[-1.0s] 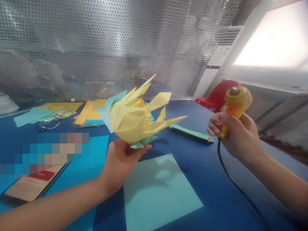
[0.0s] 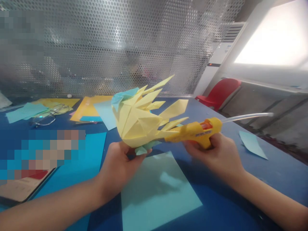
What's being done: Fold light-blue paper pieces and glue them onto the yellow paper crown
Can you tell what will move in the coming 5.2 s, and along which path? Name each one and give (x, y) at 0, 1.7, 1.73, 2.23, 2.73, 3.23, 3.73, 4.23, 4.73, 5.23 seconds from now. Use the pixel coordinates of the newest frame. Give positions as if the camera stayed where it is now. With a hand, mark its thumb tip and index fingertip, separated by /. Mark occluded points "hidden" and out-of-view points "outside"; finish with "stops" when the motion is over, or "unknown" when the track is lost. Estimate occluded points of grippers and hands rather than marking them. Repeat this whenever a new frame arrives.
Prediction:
yellow paper crown with light-blue trim: (141, 118) (141, 118) (142, 118) (142, 118) (142, 117) (140, 116) (136, 113) (134, 113) (134, 113) (139, 120)
yellow hot glue gun: (197, 132) (200, 133) (200, 133) (202, 133) (204, 133) (206, 133) (208, 134) (208, 131) (199, 130) (203, 116)
left hand: (150, 150)/(153, 145) (149, 150)/(151, 145) (149, 150)/(151, 146) (148, 149)/(150, 145) (148, 148)/(150, 143) (147, 147)/(149, 142) (147, 144)/(146, 142) (147, 143)/(146, 144) (146, 143)/(146, 144) (149, 151)/(150, 143)
right hand: (185, 141)/(195, 143) (192, 143)/(205, 150) (191, 143)/(205, 150) (194, 140)/(208, 152) (197, 139)/(207, 149) (199, 138)/(208, 150) (201, 138)/(209, 149) (196, 136)/(209, 147) (190, 136)/(202, 143) (198, 122)/(216, 119)

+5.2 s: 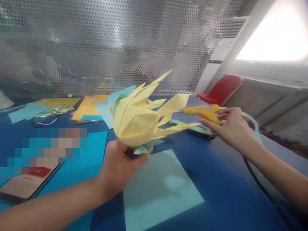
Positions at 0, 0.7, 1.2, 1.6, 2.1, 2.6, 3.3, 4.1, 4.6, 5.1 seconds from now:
yellow paper crown with light-blue trim: (140, 118) (141, 121) (141, 123) (146, 129) (148, 132) (148, 133) (152, 131) (157, 127) (160, 127) (159, 124)
yellow hot glue gun: (205, 113) (199, 120) (205, 124) stops
left hand: (151, 148)/(151, 140) (152, 152)/(152, 147) (153, 152)/(150, 151) (159, 158)/(160, 144) (164, 165)/(166, 151) (167, 167)/(170, 154) (159, 167)/(176, 157) (163, 164)/(172, 157) (163, 163)/(171, 162) (162, 159)/(161, 153)
right hand: (199, 119)/(218, 115) (201, 116)/(202, 113) (163, 153)/(158, 154) (163, 156)/(164, 158) (162, 158)/(168, 164) (165, 159)/(171, 168) (167, 151)/(176, 162) (164, 161)/(173, 170) (165, 161)/(172, 170) (168, 146)/(174, 166)

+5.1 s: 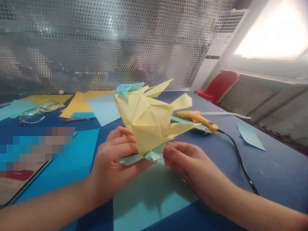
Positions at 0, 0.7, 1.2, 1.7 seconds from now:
yellow paper crown with light-blue trim: (150, 119) (143, 112) (131, 104) (133, 93)
left hand: (154, 158)/(152, 151) (144, 137)/(143, 137) (128, 111)/(123, 121) (115, 110)/(117, 111)
right hand: (159, 144)/(166, 164) (156, 148)/(150, 146) (201, 110)/(203, 103) unknown

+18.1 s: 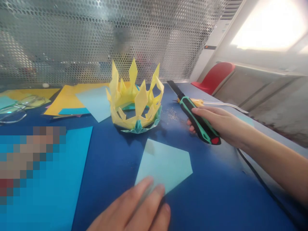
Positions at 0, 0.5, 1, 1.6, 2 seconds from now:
green and black utility knife: (196, 118) (203, 113) (205, 104) (197, 130) (182, 149)
right hand: (189, 107)/(189, 117) (195, 100)/(193, 108) (202, 95)/(198, 103) (192, 133)/(190, 131) (185, 151)/(185, 152)

